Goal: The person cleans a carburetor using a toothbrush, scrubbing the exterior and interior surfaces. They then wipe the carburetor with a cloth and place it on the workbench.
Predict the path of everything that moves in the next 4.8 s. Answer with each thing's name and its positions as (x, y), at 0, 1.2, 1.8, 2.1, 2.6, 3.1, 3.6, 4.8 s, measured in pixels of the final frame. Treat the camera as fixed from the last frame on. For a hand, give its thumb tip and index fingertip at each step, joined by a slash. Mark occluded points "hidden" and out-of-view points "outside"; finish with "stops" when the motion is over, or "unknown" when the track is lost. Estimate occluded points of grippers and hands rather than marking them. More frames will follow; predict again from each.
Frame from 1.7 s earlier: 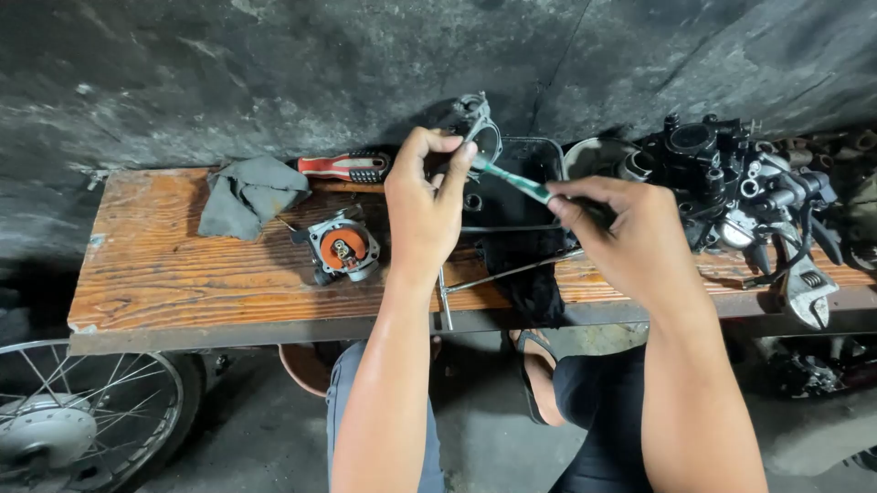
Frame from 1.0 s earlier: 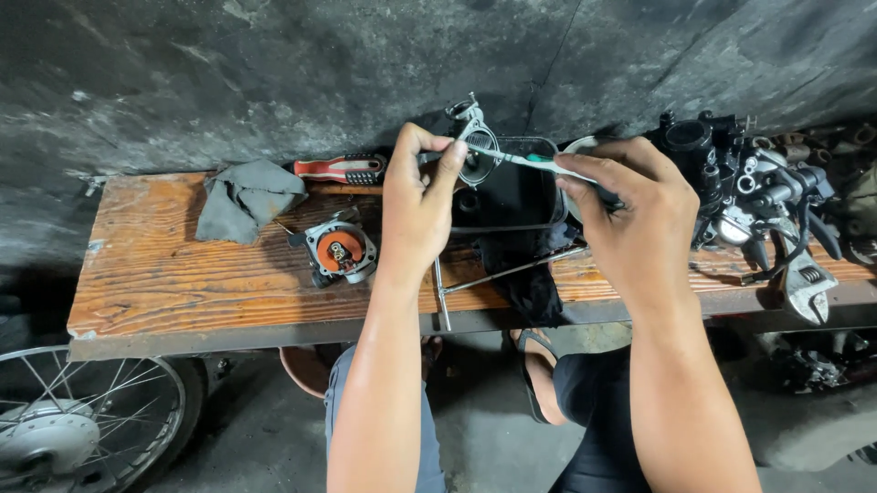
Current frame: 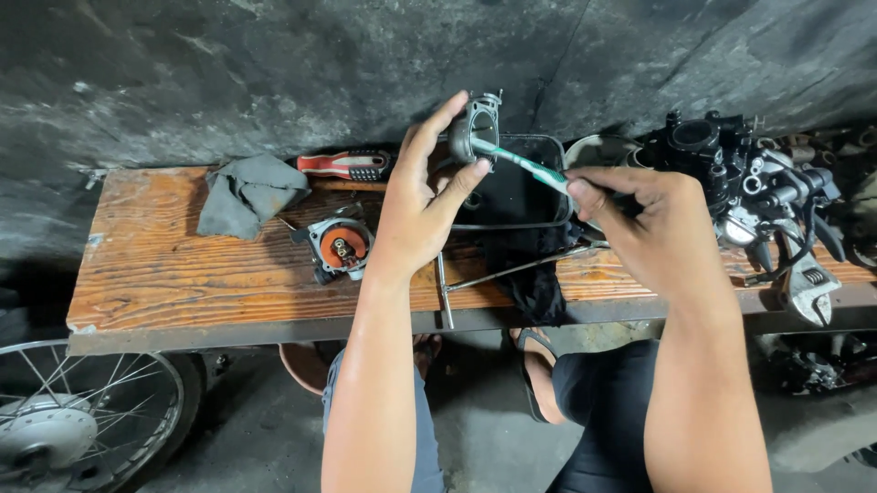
gray metal carburetor float bowl: (474, 131) (475, 141) (478, 146) (467, 136) (475, 154) (461, 125) (460, 136) (472, 146)
green and white toothbrush: (541, 173) (544, 186) (572, 171) (579, 157) (559, 157) (565, 151) (570, 172) (565, 144)
left hand: (481, 164)/(464, 99) (479, 171)/(470, 106) (480, 171)/(472, 104) (468, 162)/(450, 93) (461, 151)/(474, 125) (445, 143)/(428, 76) (475, 171)/(447, 94) (495, 183)/(464, 97)
right hand: (573, 191)/(567, 175) (569, 188)/(582, 239) (593, 180)/(587, 162) (617, 171)/(610, 160) (589, 181)/(586, 154) (600, 176)/(581, 153) (587, 183)/(586, 165) (578, 160)/(578, 144)

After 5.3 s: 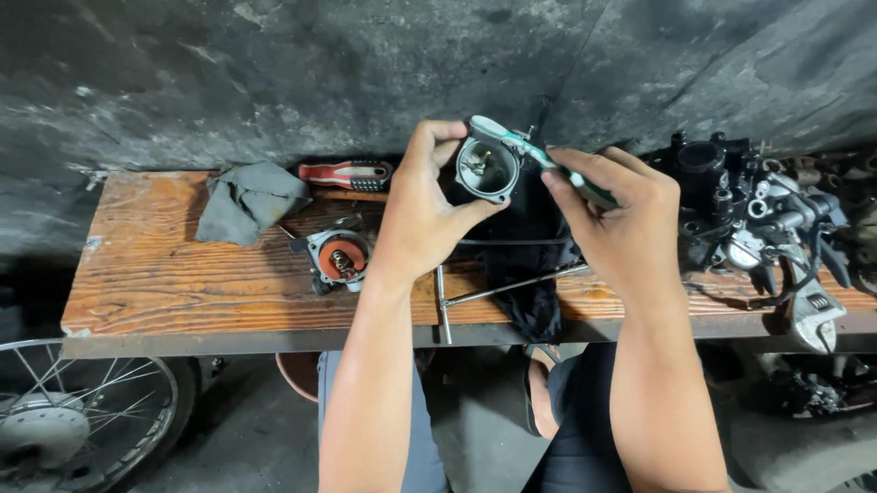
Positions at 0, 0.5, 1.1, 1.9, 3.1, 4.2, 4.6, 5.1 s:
gray metal carburetor float bowl: (488, 163) (474, 153) (465, 157) (443, 142) (481, 152) (466, 141) (458, 142) (455, 139)
green and white toothbrush: (543, 159) (517, 191) (557, 156) (538, 189) (548, 165) (535, 184) (528, 194) (517, 192)
left hand: (507, 200)/(466, 138) (488, 191)/(439, 89) (488, 192)/(454, 127) (467, 170)/(427, 106) (505, 177)/(476, 129) (482, 182)/(450, 129) (486, 188)/(447, 142) (433, 140)/(454, 123)
right hand: (550, 174)/(551, 153) (525, 204)/(523, 179) (569, 176)/(570, 151) (556, 203)/(550, 182) (565, 192)/(568, 177) (550, 210)/(549, 191) (543, 224)/(543, 208) (528, 218)/(533, 202)

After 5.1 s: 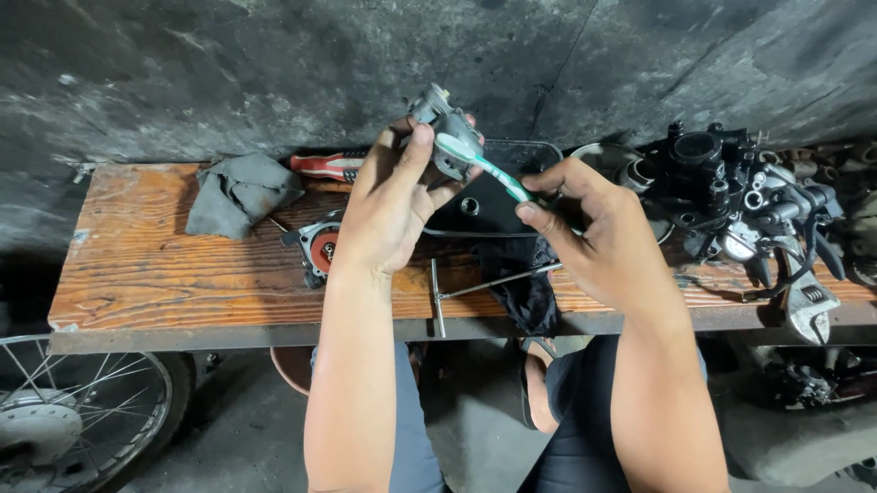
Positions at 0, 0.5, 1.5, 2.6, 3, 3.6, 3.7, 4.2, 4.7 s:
gray metal carburetor float bowl: (447, 130) (443, 128) (449, 139) (474, 161) (463, 159) (473, 159) (467, 159) (470, 161) (446, 142)
green and white toothbrush: (510, 183) (501, 191) (532, 157) (549, 147) (540, 165) (547, 153) (543, 158) (543, 160) (503, 189)
left hand: (423, 131)/(445, 114) (426, 135)/(417, 135) (454, 156)/(441, 130) (479, 175)/(467, 148) (481, 178)/(457, 139) (481, 177)/(466, 147) (477, 173)/(460, 144) (477, 177)/(461, 148) (456, 160)/(435, 111)
right hand: (522, 210)/(527, 194) (506, 227)/(525, 214) (545, 178)/(550, 165) (554, 163)/(564, 142) (548, 181)/(551, 165) (555, 168)/(561, 159) (554, 173)/(555, 165) (554, 176)/(556, 163) (518, 199)/(511, 191)

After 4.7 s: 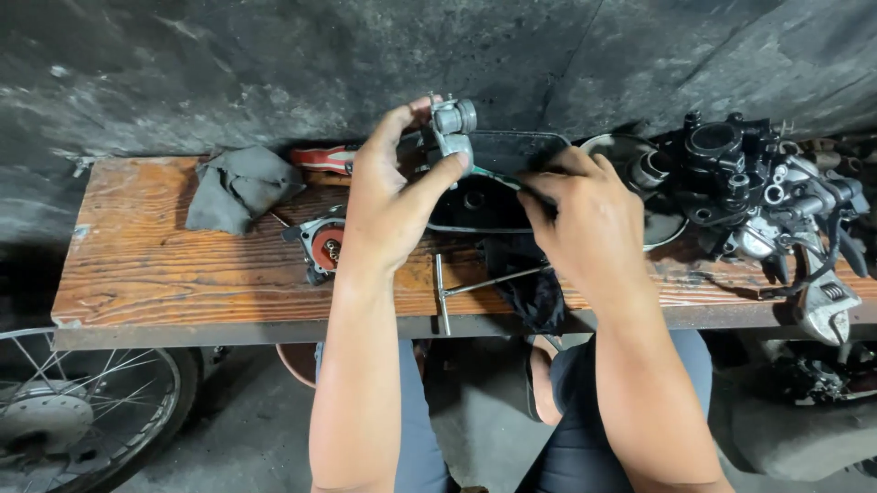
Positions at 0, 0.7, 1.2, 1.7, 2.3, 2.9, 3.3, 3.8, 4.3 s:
gray metal carburetor float bowl: (451, 134) (460, 148) (474, 155) (474, 157) (474, 161) (478, 163) (486, 165) (467, 143) (477, 149)
green and white toothbrush: (510, 182) (554, 142) (555, 149) (564, 148) (551, 152) (566, 155) (570, 157) (545, 179) (531, 188)
left hand: (462, 153)/(439, 101) (469, 155)/(466, 134) (483, 154)/(482, 145) (484, 158)/(475, 139) (482, 160)/(482, 141) (483, 174)/(479, 121) (488, 182)/(488, 129) (473, 173)/(465, 112) (483, 159)/(480, 135)
right hand: (526, 193)/(518, 184) (567, 161)/(568, 155) (570, 165)/(570, 162) (575, 163)/(580, 159) (563, 169)/(565, 161) (576, 167)/(578, 159) (583, 168)/(582, 163) (556, 191)/(552, 174) (538, 192)/(532, 179)

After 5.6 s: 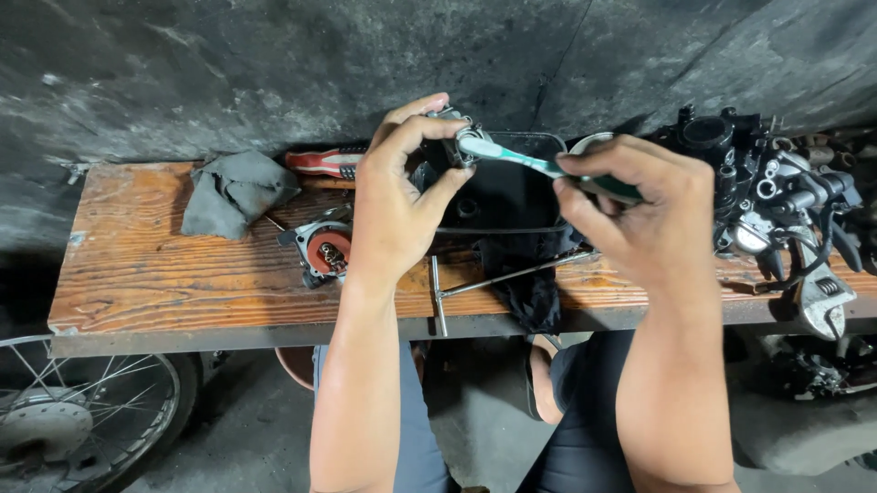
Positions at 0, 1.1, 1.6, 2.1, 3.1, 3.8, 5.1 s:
gray metal carburetor float bowl: (456, 140) (454, 133) (465, 160) (481, 179) (485, 177) (478, 172) (479, 159)
green and white toothbrush: (548, 167) (500, 191) (574, 145) (553, 176) (562, 151) (554, 165) (573, 166)
left hand: (465, 167)/(462, 134) (466, 160)/(447, 118) (485, 185)/(464, 130) (496, 210)/(476, 101) (497, 205)/(473, 106) (496, 199)/(472, 102) (497, 195)/(478, 117)
right hand: (559, 177)/(559, 171) (509, 195)/(500, 186) (594, 154)/(585, 146) (566, 180)/(562, 170) (567, 158)/(575, 148) (561, 170)/(564, 163) (582, 174)/(581, 165)

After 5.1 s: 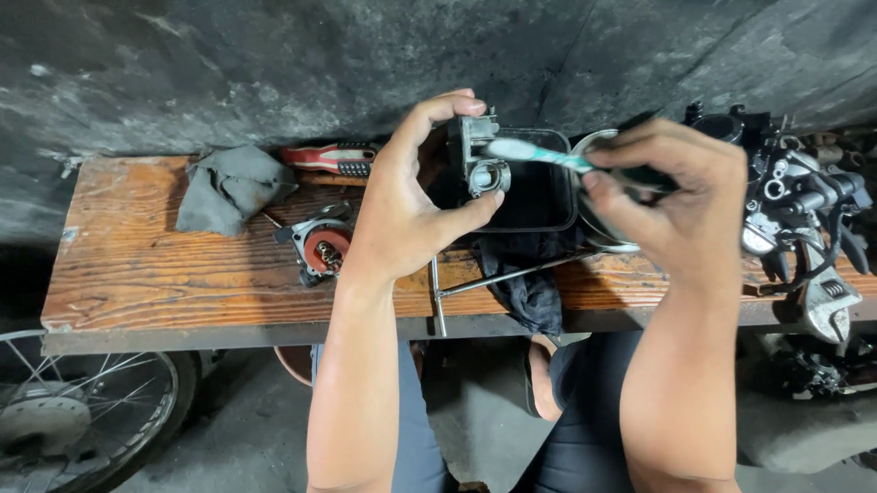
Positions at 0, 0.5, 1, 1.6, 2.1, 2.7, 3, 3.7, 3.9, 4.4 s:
gray metal carburetor float bowl: (480, 155) (473, 146) (472, 144) (449, 142) (456, 142) (462, 137) (452, 132) (478, 150) stops
green and white toothbrush: (575, 163) (551, 155) (548, 174) (545, 174) (522, 155) (527, 147) (531, 161) (538, 138) (547, 147) (530, 170)
left hand: (497, 193)/(479, 111) (490, 179)/(472, 106) (486, 185)/(475, 139) (459, 186)/(435, 151) (481, 179)/(434, 68) (484, 178)/(437, 69) (481, 167)/(428, 70) (492, 181)/(465, 107) (486, 176)/(462, 99) (491, 190)/(459, 103)
right hand: (585, 172)/(584, 162) (560, 162)/(564, 158) (557, 180)/(557, 171) (551, 186)/(553, 174) (532, 168)/(541, 164) (537, 161)/(548, 164) (546, 180)/(558, 181) (554, 160)/(560, 159) (560, 168)/(571, 170) (539, 174)/(540, 162)

